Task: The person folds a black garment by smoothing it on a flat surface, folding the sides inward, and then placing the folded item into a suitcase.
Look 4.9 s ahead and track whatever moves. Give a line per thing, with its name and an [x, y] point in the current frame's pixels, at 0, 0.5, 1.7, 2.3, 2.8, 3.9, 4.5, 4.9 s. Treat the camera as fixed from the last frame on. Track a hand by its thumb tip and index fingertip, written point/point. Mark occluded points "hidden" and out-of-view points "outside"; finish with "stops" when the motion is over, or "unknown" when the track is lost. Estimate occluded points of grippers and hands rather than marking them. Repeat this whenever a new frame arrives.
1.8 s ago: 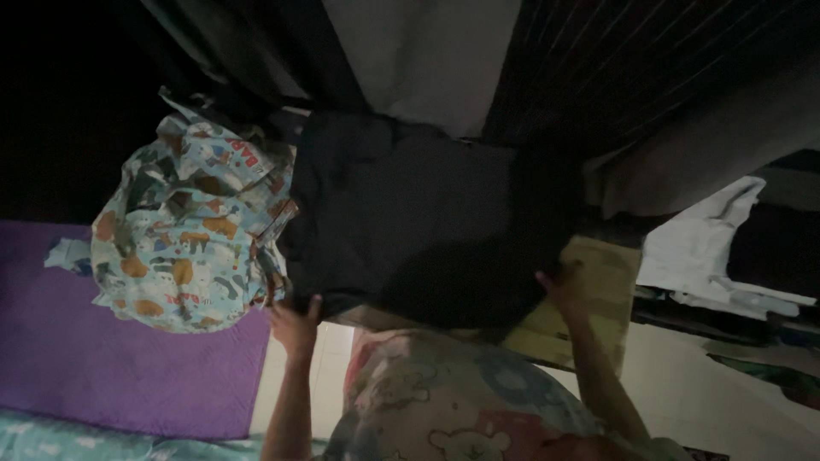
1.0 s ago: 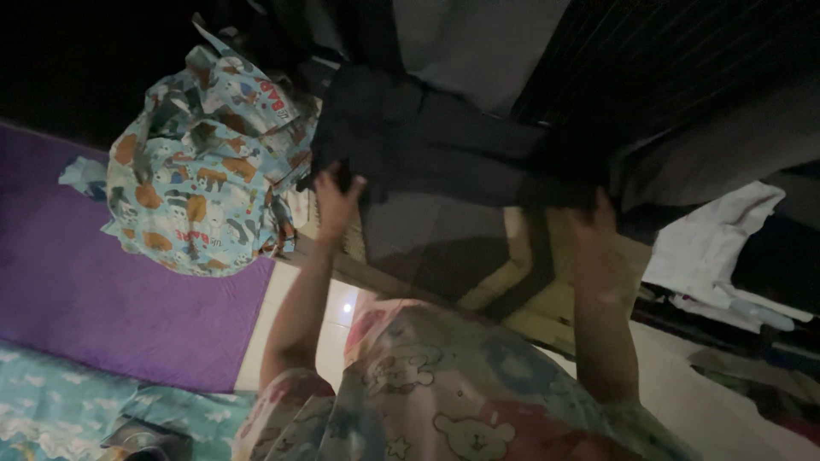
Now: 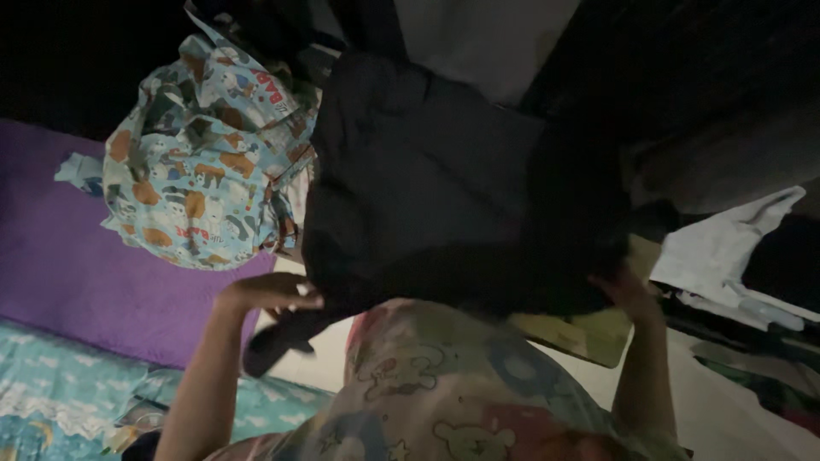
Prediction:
black T-shirt: [455, 205] [449, 198] [445, 187] [452, 198] [455, 204] [455, 178] [458, 175] [459, 169]
left hand: [306, 291]/[313, 282] [314, 220]/[297, 210] [385, 119]/[358, 98] [413, 173]/[409, 142] [317, 243]/[295, 220] [356, 268]/[320, 249] [305, 280]/[283, 254] [350, 151]/[329, 119]
right hand: [588, 271]/[598, 255] [539, 196]/[547, 174] [518, 149]/[534, 131] [478, 174]/[490, 145] [570, 274]/[598, 257] [596, 241]/[594, 223] [594, 221]/[601, 215] [591, 223]/[599, 220]

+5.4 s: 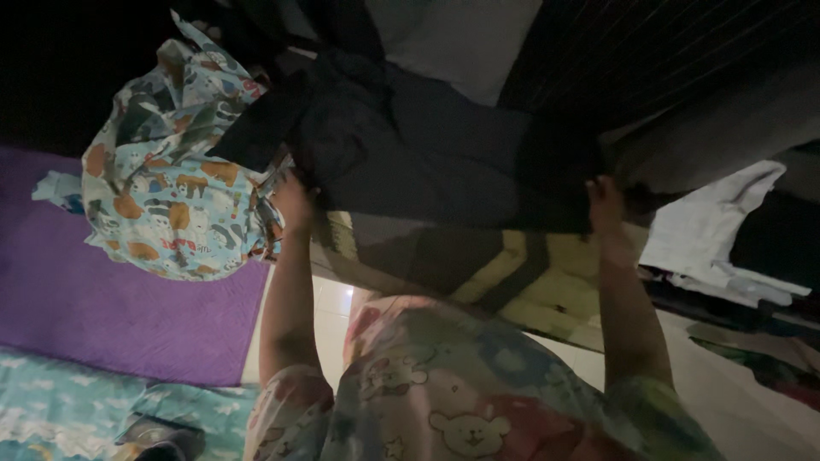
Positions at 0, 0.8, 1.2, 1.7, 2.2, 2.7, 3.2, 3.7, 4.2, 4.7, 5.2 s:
black T-shirt: [446, 160] [438, 159] [441, 162] [441, 159] [430, 170] [417, 184] [427, 171] [455, 158] [453, 168] [446, 174] [445, 172]
left hand: [318, 189]/[292, 171] [278, 206]/[273, 208] [293, 219]/[283, 210] [265, 172]/[258, 153] [233, 58]/[223, 47] outside [389, 46]/[378, 22] [319, 213]/[313, 196] [295, 217]/[289, 209] [308, 225]/[312, 208] [284, 236]/[278, 229]
right hand: [585, 176]/[594, 169] [593, 191]/[597, 191] [582, 209]/[594, 209] [539, 177]/[552, 158] [406, 127]/[404, 101] [361, 107]/outside [417, 40]/[429, 24] [592, 167]/[595, 166] [590, 168]/[596, 168] [548, 198]/[569, 177] [556, 193]/[580, 179]

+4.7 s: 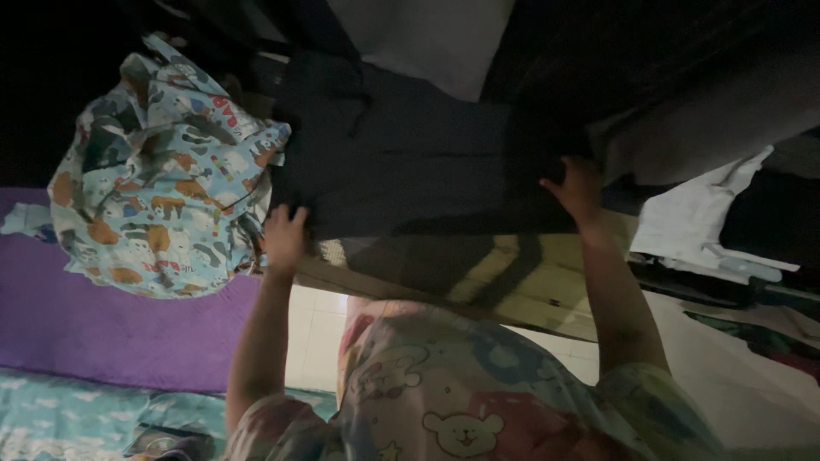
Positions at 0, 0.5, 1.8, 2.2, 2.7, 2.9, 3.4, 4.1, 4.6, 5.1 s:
black T-shirt: [436, 164] [434, 162] [425, 169] [431, 168] [428, 174] [432, 177] [456, 181] [454, 181] [452, 183] [457, 189]
left hand: [301, 227]/[303, 209] [278, 241]/[271, 233] [304, 242]/[299, 230] [300, 240]/[301, 235] [389, 221]/[384, 200] [389, 215]/[377, 183] [443, 220]/[441, 189] [424, 171]/[415, 141] [370, 110]/[364, 89] [409, 90]/[411, 83]
right hand: [542, 180]/[562, 156] [549, 174]/[572, 158] [502, 172]/[509, 164] [380, 154]/[392, 154] [407, 215]/[405, 189] [470, 215]/[479, 187] [461, 217]/[468, 186] [514, 155]/[522, 133] [576, 118]/[570, 124] [469, 100]/[466, 96]

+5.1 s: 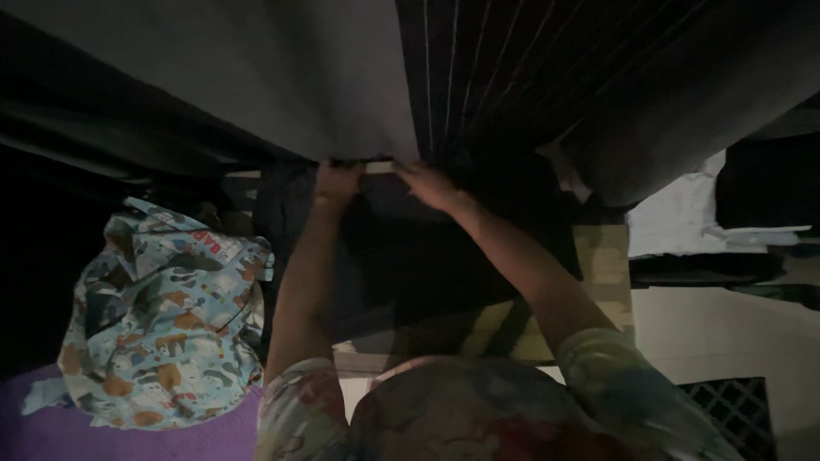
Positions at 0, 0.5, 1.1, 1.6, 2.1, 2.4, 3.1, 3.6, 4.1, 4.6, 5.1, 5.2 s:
black T-shirt: [420, 250] [419, 260] [413, 256] [409, 259] [399, 261] [402, 253] [400, 257] [391, 260] [397, 257] [384, 266] [371, 278] [374, 277]
left hand: [353, 172]/[353, 165] [283, 238]/[287, 223] [287, 262]/[257, 263] [268, 277]/[258, 278] [256, 255]/[248, 256] [256, 244]/[247, 241] [329, 324]/[298, 317] [320, 319]/[317, 316] [343, 316]/[338, 305] [332, 306]/[332, 295] [286, 303]/[290, 290] [285, 301]/[293, 290]
right hand: [399, 174]/[399, 168] [520, 180]/[516, 175] [532, 223]/[528, 206] [531, 210]/[525, 188] [521, 194]/[530, 176] [531, 193]/[543, 175] [370, 312]/[370, 299] [357, 334]/[354, 291] [351, 296]/[350, 276] [355, 289]/[345, 260] [338, 310]/[322, 295] [337, 305]/[325, 302]

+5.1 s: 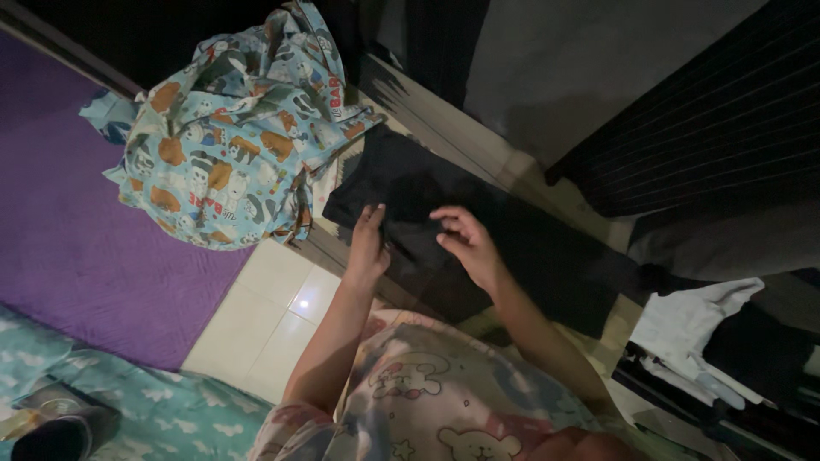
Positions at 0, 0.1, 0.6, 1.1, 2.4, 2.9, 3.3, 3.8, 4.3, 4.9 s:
black T-shirt: [477, 233] [477, 234] [474, 233] [474, 232] [472, 224] [477, 229] [470, 245] [467, 251] [465, 248] [471, 239]
left hand: [382, 203]/[388, 195] [380, 201]/[387, 198] [391, 224]/[370, 204] [378, 201]/[382, 186] [383, 233]/[392, 205] [364, 200]/[371, 194] [379, 188]/[377, 173] [366, 162]/[366, 157] [364, 141]/[362, 128] [416, 199]/[420, 169]
right hand: [438, 237]/[433, 217] [439, 233]/[430, 224] [437, 242]/[426, 225] [442, 216]/[434, 190] [514, 241]/[497, 227] [584, 298]/[570, 289] [596, 273]/[599, 278] [588, 278]/[602, 282] [583, 260]/[595, 253] [518, 253]/[536, 233]

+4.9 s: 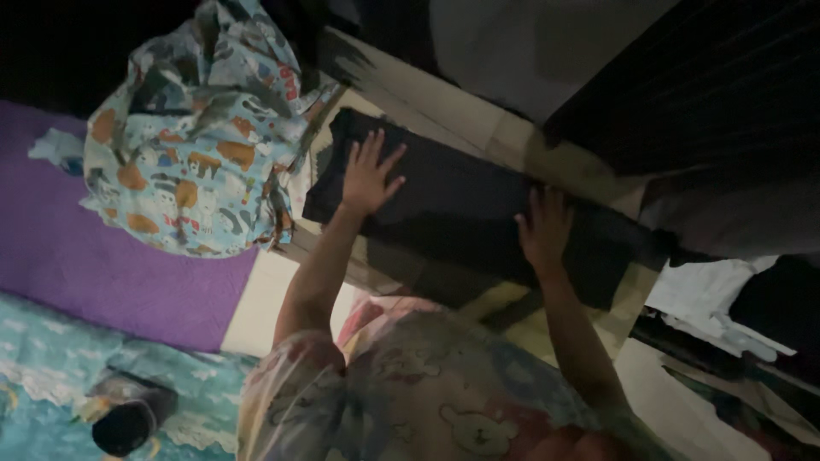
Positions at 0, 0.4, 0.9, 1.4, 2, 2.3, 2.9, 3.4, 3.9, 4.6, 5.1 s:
black T-shirt: [468, 209] [464, 203] [457, 210] [454, 212] [467, 220] [462, 226] [467, 217] [464, 221] [460, 221] [461, 226] [463, 227]
left hand: [402, 176]/[401, 143] [328, 131]/[324, 108] [308, 215]/[300, 204] [396, 204]/[396, 175] [387, 167]/[387, 132] [400, 245]/[429, 215] [432, 160]/[420, 151] [419, 164]/[411, 154] [396, 223]/[394, 214] [325, 132]/[317, 133] [431, 207]/[445, 179]
right hand: [522, 215]/[540, 190] [573, 218]/[606, 202] [499, 223]/[513, 197] [474, 220]/[495, 194] [594, 232]/[613, 218] [524, 275]/[538, 245] [541, 241]/[561, 216] [578, 236]/[580, 220] [597, 244]/[603, 235] [627, 212]/[622, 201] [525, 229]/[542, 205]

